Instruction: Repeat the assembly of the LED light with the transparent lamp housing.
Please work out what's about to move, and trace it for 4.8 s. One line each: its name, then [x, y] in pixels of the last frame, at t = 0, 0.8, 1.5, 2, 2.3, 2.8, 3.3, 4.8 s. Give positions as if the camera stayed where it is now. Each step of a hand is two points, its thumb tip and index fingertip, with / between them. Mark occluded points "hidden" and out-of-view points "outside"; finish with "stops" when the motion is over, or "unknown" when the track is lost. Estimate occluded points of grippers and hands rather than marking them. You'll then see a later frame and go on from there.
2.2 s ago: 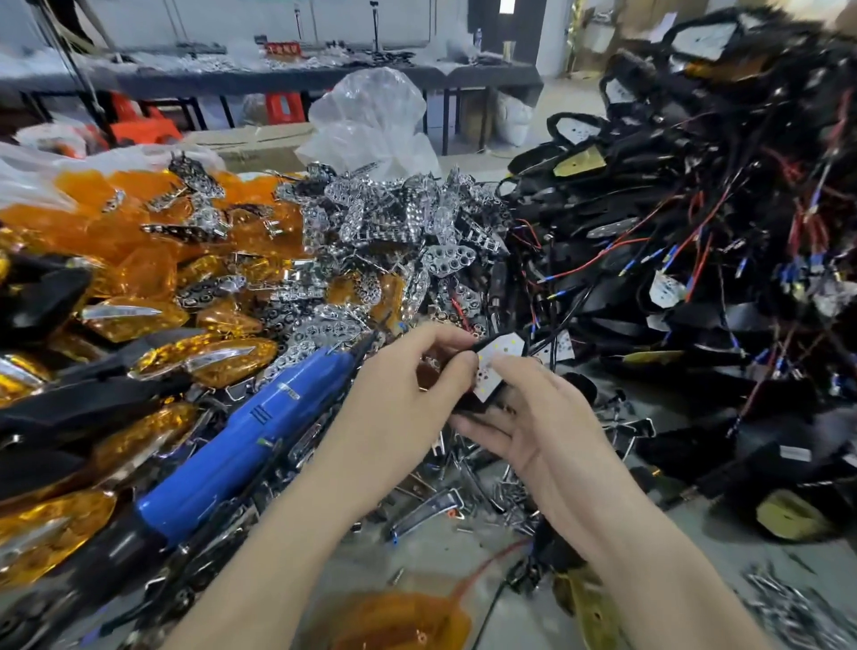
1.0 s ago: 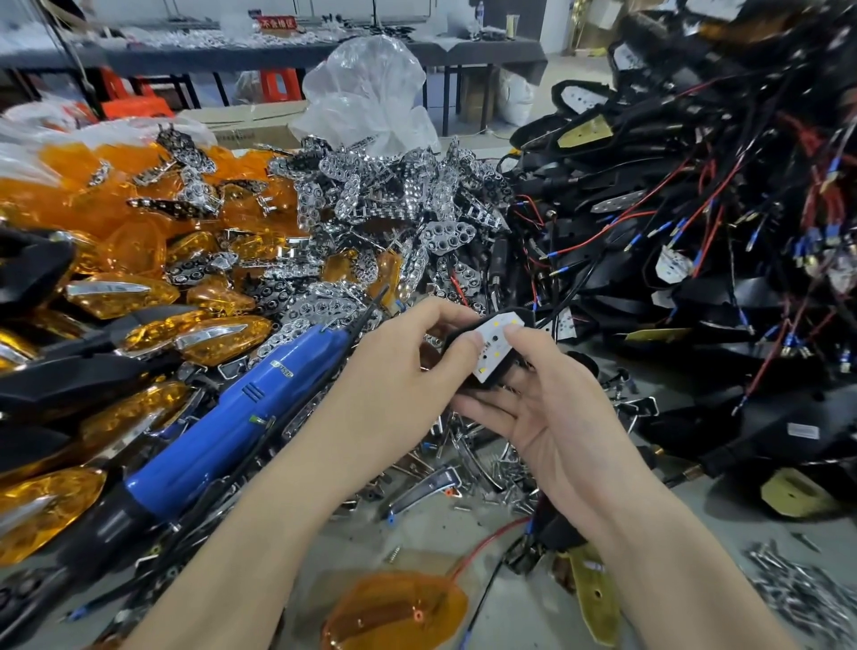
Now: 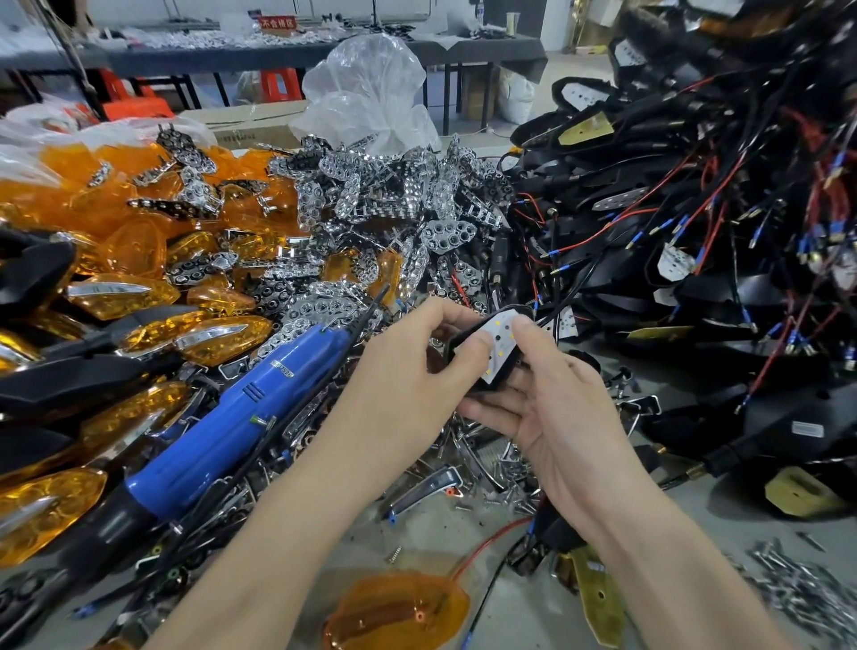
black lamp housing with white LED board and wires: [494, 346] [495, 348] [583, 334] [565, 334] [565, 336] [591, 330] [583, 336] [532, 368]
left hand: [489, 336]/[495, 328] [490, 333]/[492, 338] [416, 341]/[423, 346] [452, 369]/[451, 381] [456, 451]/[458, 459] [482, 366]/[488, 375] [432, 326]/[462, 310] [489, 364]/[506, 339]
right hand: [511, 313]/[463, 331] [508, 316]/[462, 339] [611, 306]/[580, 328] [593, 308]/[559, 318] [595, 312]/[559, 320] [618, 308]/[583, 316] [611, 314]/[578, 322] [552, 325]/[513, 346]

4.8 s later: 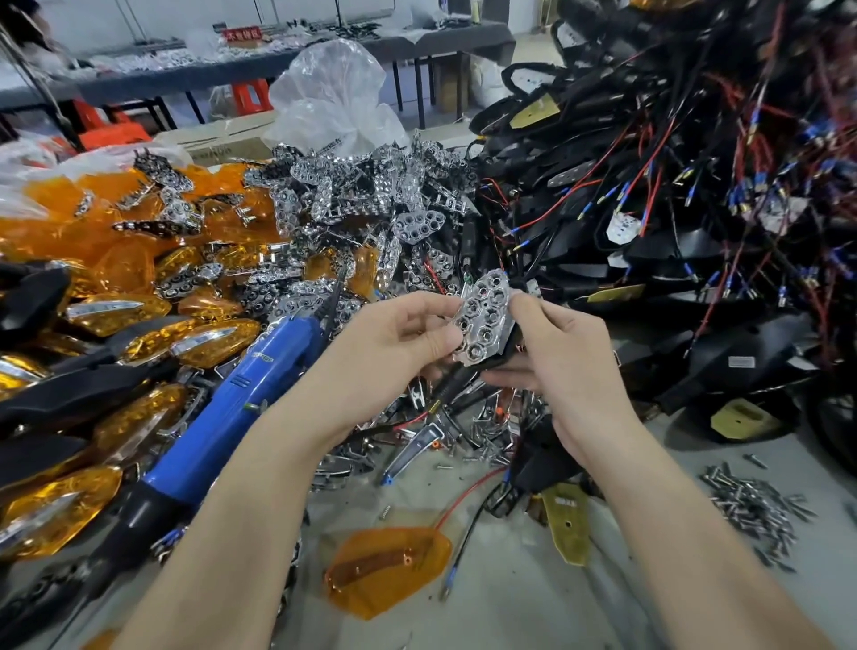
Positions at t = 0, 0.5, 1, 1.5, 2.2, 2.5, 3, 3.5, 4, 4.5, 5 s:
left hand: [454, 336]/[466, 311] [458, 328]/[479, 307] [458, 326]/[473, 305] [455, 331]/[473, 310] [462, 320]/[472, 308] [456, 325]/[468, 308] [463, 316]/[465, 301] [458, 312]/[464, 291] [461, 323]/[467, 303] [469, 323]/[476, 300] [464, 323]/[477, 312]
right hand: [508, 295]/[474, 317] [505, 291]/[475, 306] [509, 282]/[471, 309] [512, 276]/[470, 312] [508, 276]/[468, 305] [505, 278]/[467, 305] [513, 278]/[473, 302] stops

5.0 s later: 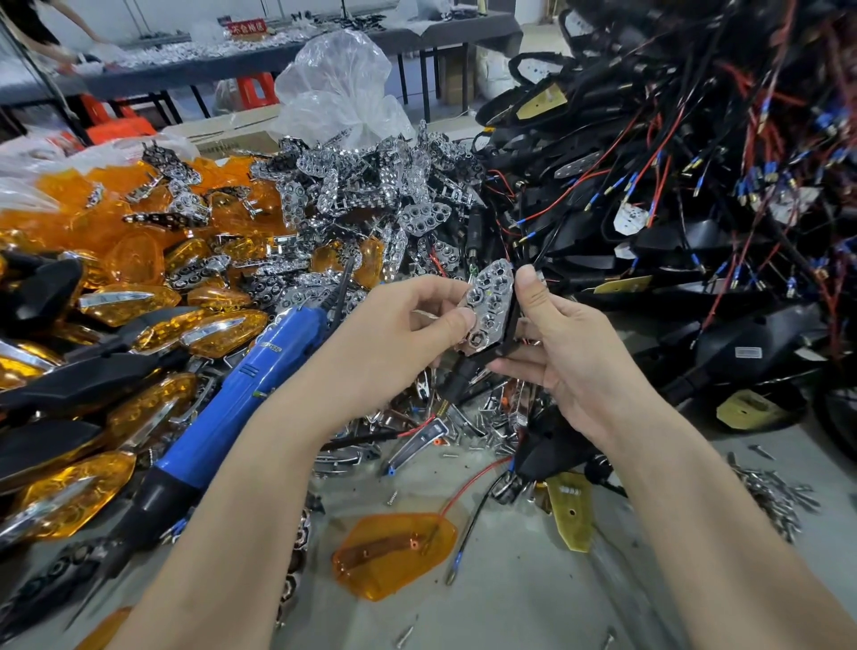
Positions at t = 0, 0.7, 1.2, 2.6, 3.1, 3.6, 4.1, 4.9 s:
black lamp housing with white LED board and wires: [497, 322] [498, 320] [502, 321] [498, 311] [495, 313] [494, 312] [503, 308] [584, 294]
chrome reflector insert: [487, 306] [489, 302] [494, 306] [501, 296] [498, 298] [496, 298] [505, 296] [590, 287]
left hand: [471, 311]/[484, 300] [466, 311]/[477, 291] [479, 311]/[488, 294] [489, 310]/[501, 260] [490, 314]/[494, 265] [486, 318]/[497, 272] [490, 310]/[497, 260] [487, 338]/[490, 353]
right hand: [523, 265]/[479, 291] [526, 261]/[480, 291] [525, 265]/[482, 295] [541, 257]/[486, 276] [539, 259]/[486, 280] [537, 258]/[487, 275] [547, 257]/[492, 272] [641, 239]/[588, 237]

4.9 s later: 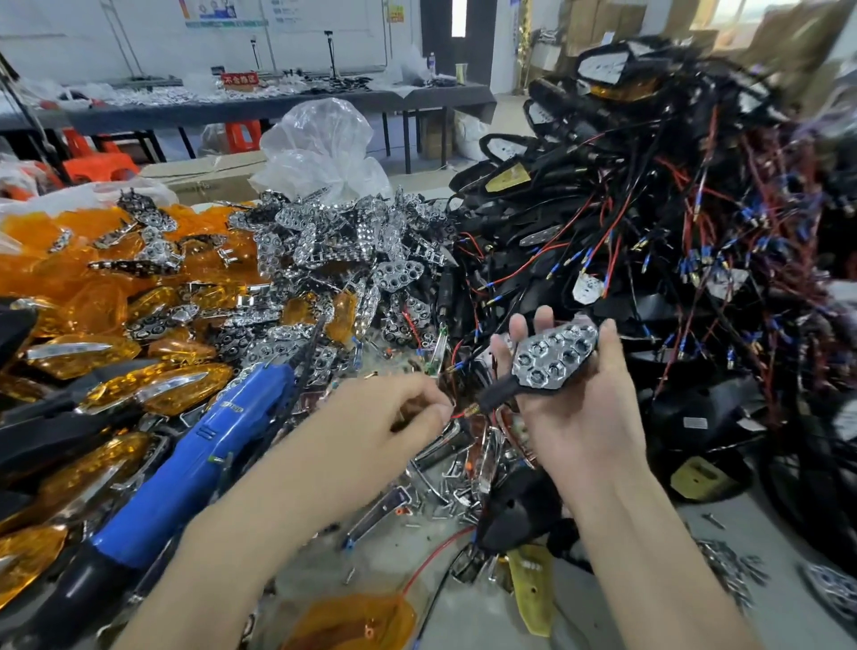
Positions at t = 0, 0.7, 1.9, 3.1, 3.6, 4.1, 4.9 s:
black lamp housing with white LED board and wires: [546, 365] [575, 371] [565, 373] [514, 384] [510, 386] [478, 373] [476, 383]
chrome reflector insert: [553, 355] [578, 365] [571, 365] [514, 380] [510, 381] [478, 369] [476, 378]
left hand: [454, 406]/[457, 422] [479, 431]/[480, 431] [467, 431]/[476, 433] [487, 387]/[491, 396] [486, 387]/[482, 401] [471, 372]/[483, 360] [471, 376]/[496, 339]
right hand: [598, 312]/[550, 308] [621, 310]/[587, 327] [558, 312]/[573, 309] [507, 333]/[506, 318] [493, 338]/[503, 322] [489, 329]/[457, 337] [499, 326]/[457, 346]

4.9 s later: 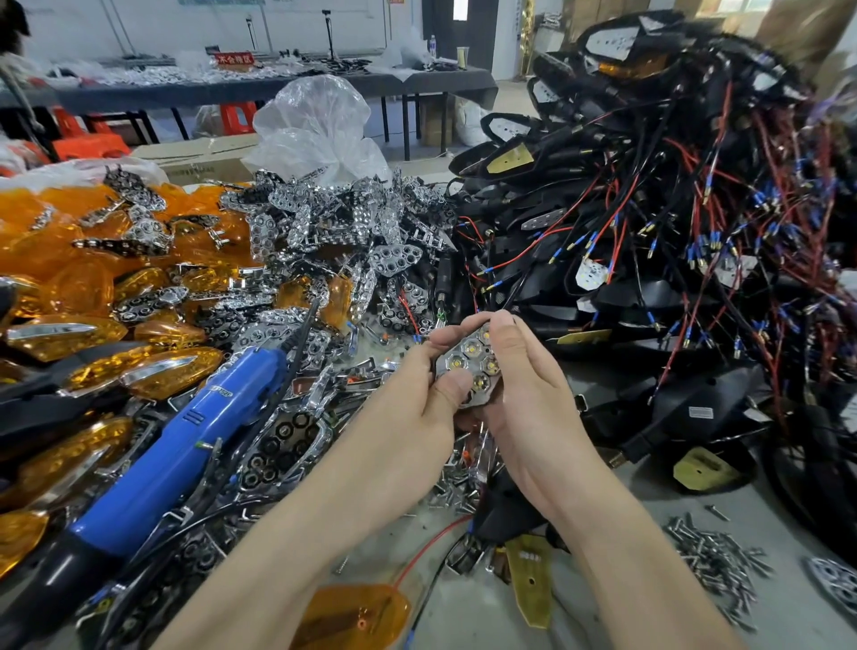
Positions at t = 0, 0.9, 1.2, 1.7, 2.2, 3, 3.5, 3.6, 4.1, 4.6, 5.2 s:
black lamp housing with white LED board and wires: [473, 370] [568, 343] [575, 342] [470, 342] [461, 358] [445, 369] [445, 373] [449, 368] [466, 365] [536, 330] [506, 336]
chrome reflector insert: [473, 365] [574, 336] [581, 335] [476, 340] [465, 353] [448, 365] [447, 368] [450, 364] [465, 361] [544, 321] [511, 328]
left hand: [467, 363]/[494, 324] [464, 380]/[463, 399] [477, 380]/[470, 405] [411, 355]/[416, 322] [448, 363]/[456, 340] [450, 375]/[447, 373] [456, 382]/[445, 365] [451, 365]/[452, 369] [454, 353]/[471, 352] [320, 322]/[342, 310] [410, 480]/[390, 465]
right hand: [497, 310]/[453, 330] [624, 306]/[589, 300] [631, 302]/[599, 297] [509, 318]/[476, 309] [466, 335]/[457, 321] [465, 331]/[434, 340] [470, 335]/[435, 341] [479, 321]/[436, 333] [480, 317]/[441, 325] [540, 308]/[506, 308] [483, 329]/[471, 325]

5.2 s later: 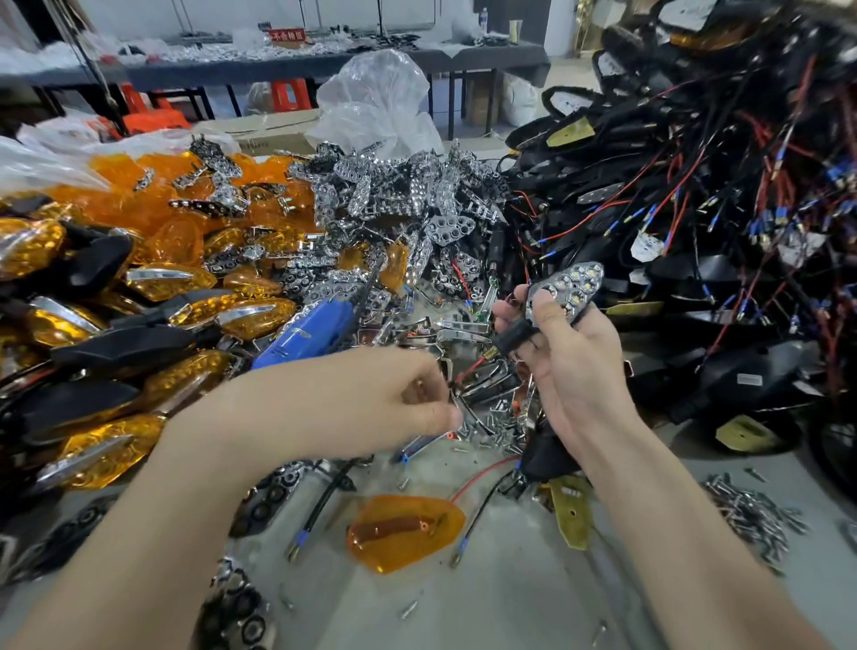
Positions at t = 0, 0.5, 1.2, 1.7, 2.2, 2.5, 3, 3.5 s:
black lamp housing with white LED board and wires: [560, 300] [550, 304] [529, 301] [515, 294] [531, 290] [530, 285] [521, 289] [510, 294]
chrome reflector insert: [565, 292] [554, 295] [534, 293] [518, 287] [524, 280] [521, 277] [508, 284] [498, 286]
amber transparent lens cover: [404, 531] [412, 501] [421, 284] [457, 266] [458, 279] [458, 279] [462, 286] [475, 285]
left hand: [471, 412]/[450, 404] [441, 494]/[437, 469] [404, 272]/[450, 281] [441, 272]/[467, 277] [468, 295]/[472, 263] [468, 301]/[473, 265] [474, 302]/[491, 263] [479, 309]/[509, 279]
right hand: [538, 292]/[525, 289] [516, 304]/[523, 292] [519, 304]/[513, 287] [522, 291]/[503, 275] [516, 292]/[506, 283] [512, 291]/[504, 274] [502, 305]/[496, 277] [489, 318]/[489, 280]

